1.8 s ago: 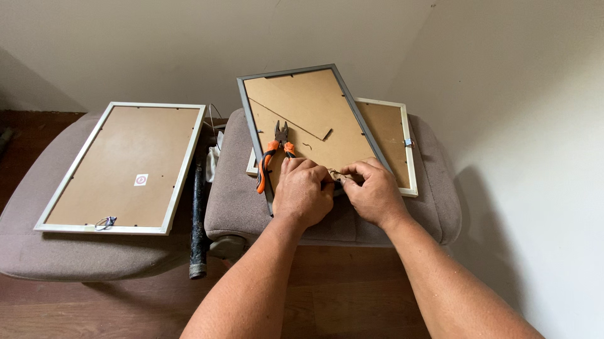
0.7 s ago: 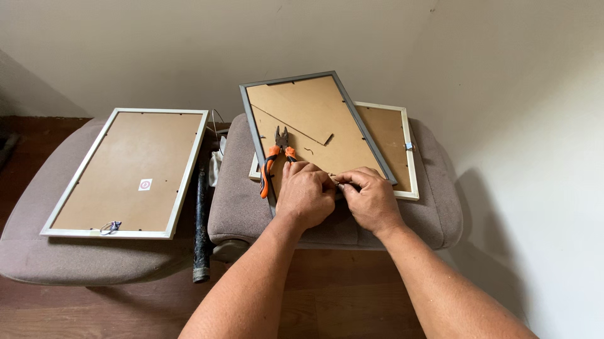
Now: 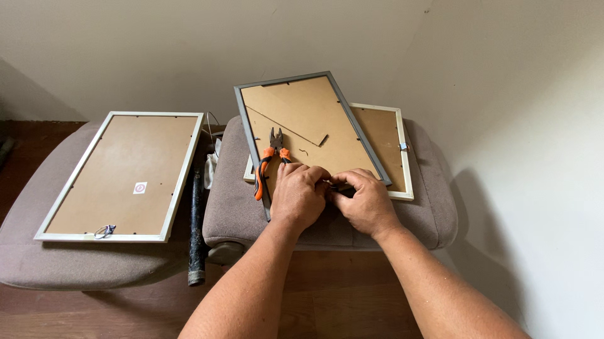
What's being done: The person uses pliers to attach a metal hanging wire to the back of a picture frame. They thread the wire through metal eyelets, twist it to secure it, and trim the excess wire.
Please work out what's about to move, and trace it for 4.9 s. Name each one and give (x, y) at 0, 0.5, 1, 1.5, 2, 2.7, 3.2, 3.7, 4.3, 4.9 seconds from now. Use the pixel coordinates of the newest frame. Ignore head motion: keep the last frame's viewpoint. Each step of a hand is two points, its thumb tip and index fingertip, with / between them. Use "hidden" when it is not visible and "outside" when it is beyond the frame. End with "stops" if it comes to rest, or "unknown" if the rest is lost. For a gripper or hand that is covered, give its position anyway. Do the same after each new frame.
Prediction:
left hand: (326, 185)/(327, 178) (324, 186)/(326, 181) (327, 189)/(326, 182) (326, 189)/(325, 184) (325, 190)/(324, 183) (322, 196)/(321, 193) (325, 197)/(322, 194) (323, 191)/(318, 188) stops
right hand: (330, 194)/(333, 181) (336, 188)/(335, 182) (337, 184)/(337, 182) (337, 190)/(332, 182) (331, 197)/(331, 184) (332, 189)/(330, 185) stops

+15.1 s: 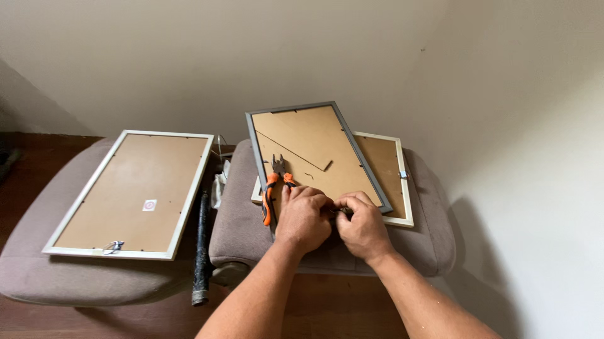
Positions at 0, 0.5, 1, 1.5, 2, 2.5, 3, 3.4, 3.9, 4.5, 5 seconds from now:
orange-handled pliers: (278, 182) (278, 182) (276, 179) (296, 205) (305, 229) (316, 226) (320, 225) (323, 222) (326, 230) (308, 234) (305, 214)
left hand: (326, 213)/(331, 205) (305, 203)/(312, 180) (290, 199)/(274, 183) (277, 224)/(280, 223) (288, 261)/(284, 241) (298, 263)/(294, 246) (299, 258)/(295, 239) (303, 255)/(300, 236) (305, 258)/(296, 253) (274, 270)/(274, 261) (279, 249)/(280, 233)

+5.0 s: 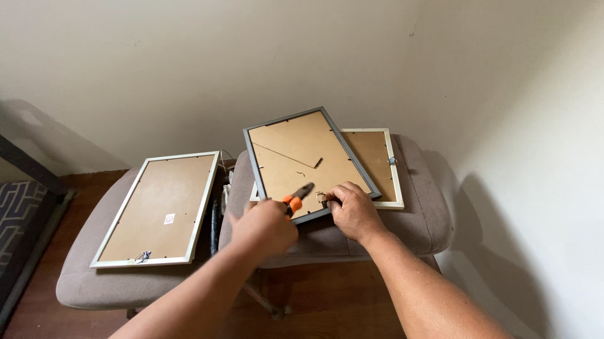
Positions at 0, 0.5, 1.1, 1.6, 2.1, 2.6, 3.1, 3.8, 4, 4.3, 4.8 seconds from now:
orange-handled pliers: (291, 203) (292, 199) (299, 196) (303, 197) (296, 196) (295, 195) (298, 196) (301, 195) (302, 193) (303, 192) (285, 183)
left hand: (277, 237)/(279, 224) (302, 211)/(299, 221) (283, 214)/(283, 199) (285, 210)/(279, 202) (280, 205)/(271, 201) (275, 208)/(269, 203) (281, 209)/(279, 201) (281, 209)/(277, 203) (287, 202)/(276, 204) (289, 198)/(280, 202) (275, 207)/(279, 196)
right hand: (329, 202)/(329, 201) (328, 203)/(328, 200) (329, 199)/(327, 199) (329, 199)/(327, 202) (331, 200)/(325, 200) (322, 201)/(326, 199) (322, 203)/(323, 201) (325, 202)/(332, 179) (326, 203)/(333, 175) (326, 204)/(327, 190) (325, 199)/(322, 196)

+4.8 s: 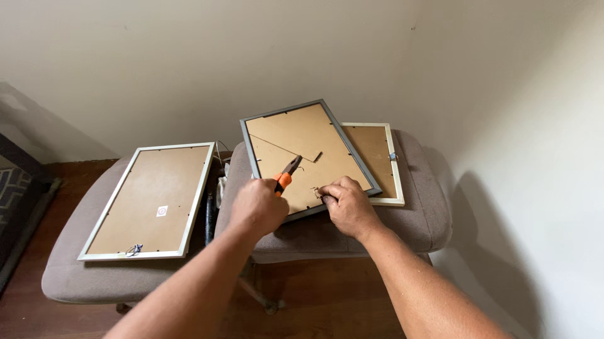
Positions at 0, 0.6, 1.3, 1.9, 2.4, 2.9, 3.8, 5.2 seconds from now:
orange-handled pliers: (282, 180) (308, 177) (306, 177) (292, 192) (285, 179) (297, 192) (304, 193) (294, 190)
left hand: (272, 204)/(276, 193) (314, 198)/(304, 185) (309, 203)/(303, 185) (270, 218)/(278, 213) (292, 198)/(295, 190) (278, 208)/(272, 212) (292, 207)/(282, 205) (281, 198)/(273, 199)
right hand: (324, 197)/(320, 193) (328, 198)/(322, 195) (332, 199)/(323, 196) (330, 196)/(328, 175) (332, 196)/(330, 176) (331, 197)/(335, 167) (332, 196)/(339, 167) (330, 196)/(336, 171)

